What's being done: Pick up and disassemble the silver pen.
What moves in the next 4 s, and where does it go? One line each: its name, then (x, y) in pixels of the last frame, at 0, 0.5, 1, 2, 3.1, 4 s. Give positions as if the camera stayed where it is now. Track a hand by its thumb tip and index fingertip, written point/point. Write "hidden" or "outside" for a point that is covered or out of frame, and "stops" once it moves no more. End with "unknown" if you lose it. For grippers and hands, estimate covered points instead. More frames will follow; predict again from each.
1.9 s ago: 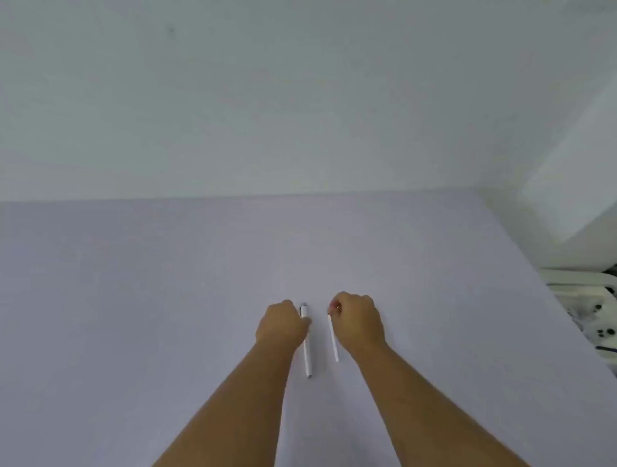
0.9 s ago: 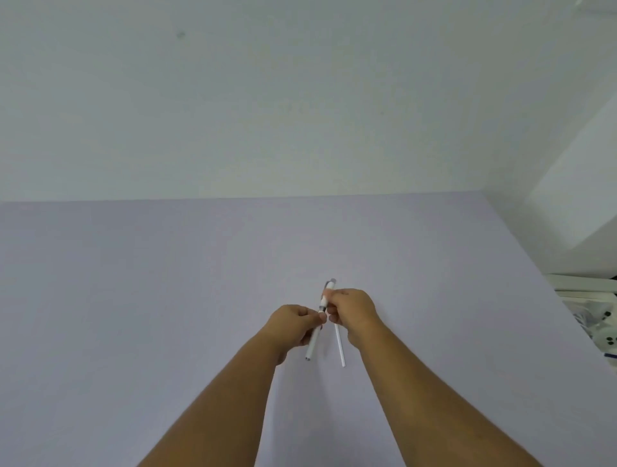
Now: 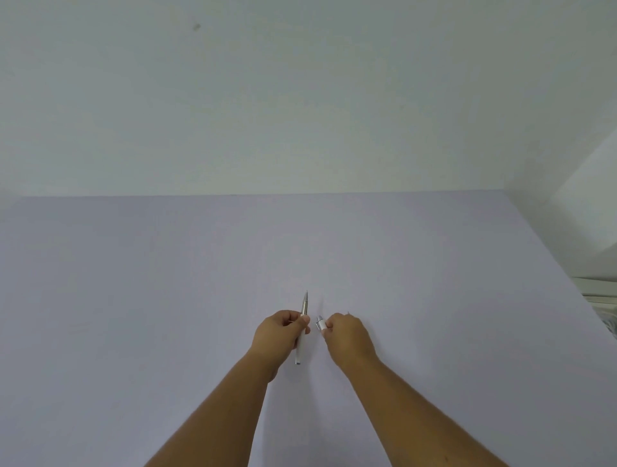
white pen barrel: (300, 343) (306, 320) hidden hidden hidden hidden
white pen cap: (322, 325) (328, 337) stops
silver pen tip section: (305, 303) (311, 311) (322, 308) (342, 312) (344, 309) (360, 291)
left hand: (306, 315)/(309, 325) (307, 318)/(309, 329) (315, 307)/(324, 324) (330, 310)/(335, 322) (334, 310)/(335, 321) (335, 305)/(338, 313)
right hand: (328, 323)/(330, 332) (316, 292)/(319, 313) (321, 292)/(318, 299) (338, 293)/(341, 306) (345, 299)/(342, 294) (349, 286)/(346, 287)

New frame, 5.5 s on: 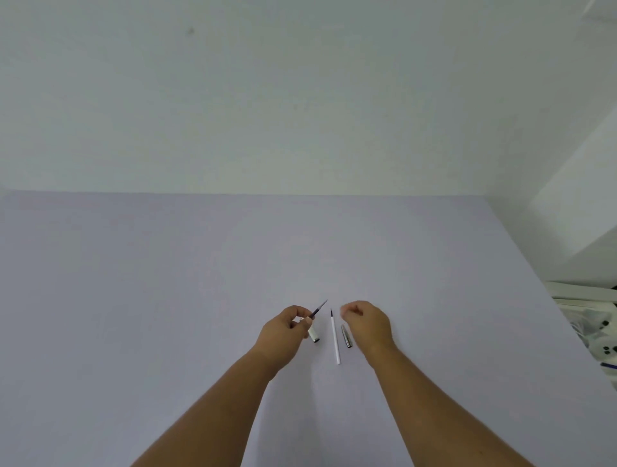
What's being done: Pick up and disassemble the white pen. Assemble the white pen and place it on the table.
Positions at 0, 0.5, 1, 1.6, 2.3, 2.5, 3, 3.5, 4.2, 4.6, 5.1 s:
white pen barrel: hidden hidden (302, 318) (301, 314) (299, 318) (305, 316) (309, 314) (309, 313) (295, 321) (305, 314) (313, 307)
silver pen tip section: (346, 336) (346, 336) (346, 336) (346, 336) (346, 336) (346, 336) (346, 336) (346, 336) (329, 321) (334, 274) (325, 289)
white ink refill: (335, 338) (335, 338) (335, 338) (337, 339) (323, 293) (323, 286) (318, 298) (315, 298) (302, 306) (313, 300) (318, 300)
clear refill with dark ink: (317, 310) (358, 287) (356, 333) hidden hidden hidden hidden (357, 344) stops
left hand: (308, 315)/(315, 318) (306, 308)/(313, 311) (300, 316)/(306, 318) (301, 312)/(307, 312) (301, 318)/(305, 317) (306, 317)/(310, 315) (308, 315)/(314, 313) (306, 312)/(313, 305) (293, 323)/(301, 315) (303, 316)/(310, 309) (310, 307)/(315, 300)
right hand: (345, 310)/(341, 312) (360, 281)/(354, 286) (353, 315)/(354, 322) (333, 312)/(339, 322) (332, 277)/(329, 290) (337, 270)/(330, 276) (330, 283)/(325, 290) (349, 298)/(347, 305) (331, 324)/(335, 330) (335, 272)/(331, 275) (326, 285)/(325, 282)

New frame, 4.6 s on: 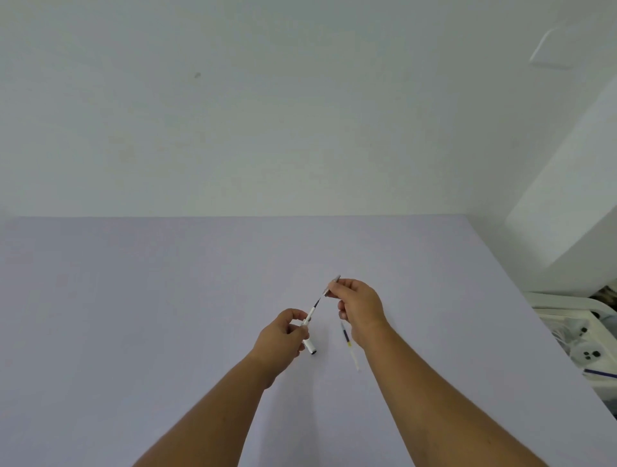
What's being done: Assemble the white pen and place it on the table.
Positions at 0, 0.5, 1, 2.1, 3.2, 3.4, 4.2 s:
white pen barrel: (305, 324) (313, 317) (313, 313) (323, 314) stops
silver pen tip section: (332, 285) (324, 299) (324, 301) (337, 300) (332, 302) stops
left hand: (304, 326)/(310, 319) (310, 317)/(314, 310) (311, 315)/(313, 314) (321, 314)/(322, 314) stops
right hand: (332, 284)/(329, 287) (324, 295)/(323, 294) (315, 296)/(318, 302) (322, 287)/(337, 308) (323, 293)/(324, 305) (321, 295)/(321, 299) (325, 291)/(326, 305)

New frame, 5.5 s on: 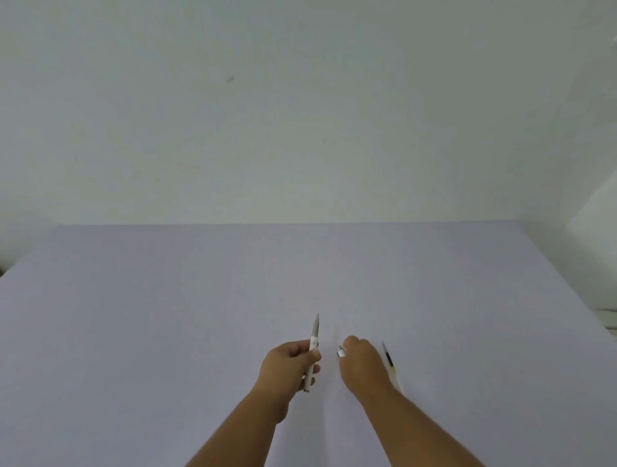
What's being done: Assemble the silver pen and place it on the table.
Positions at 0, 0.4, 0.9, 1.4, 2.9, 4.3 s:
white pen barrel: (310, 366) (324, 369) (338, 374) (344, 373) (353, 387) (354, 385)
white pen cap: (341, 352) (348, 300) (365, 303) (357, 323) (350, 347) (349, 346)
silver pen tip section: (315, 325) (335, 330) (352, 332) hidden hidden hidden
clear refill with dark ink: (391, 366) (391, 366) (391, 366) (391, 366) (381, 364) (374, 373)
left hand: (317, 353)/(318, 347) (330, 358)/(334, 353) (346, 362)/(350, 358) (351, 358)/(357, 357) (353, 372)/(349, 367) (354, 368)/(344, 363)
right hand: (344, 349)/(345, 349) (347, 291)/(343, 295) (366, 293)/(364, 294) (353, 315)/(352, 320) (390, 372)/(386, 371) (374, 369)/(379, 375)

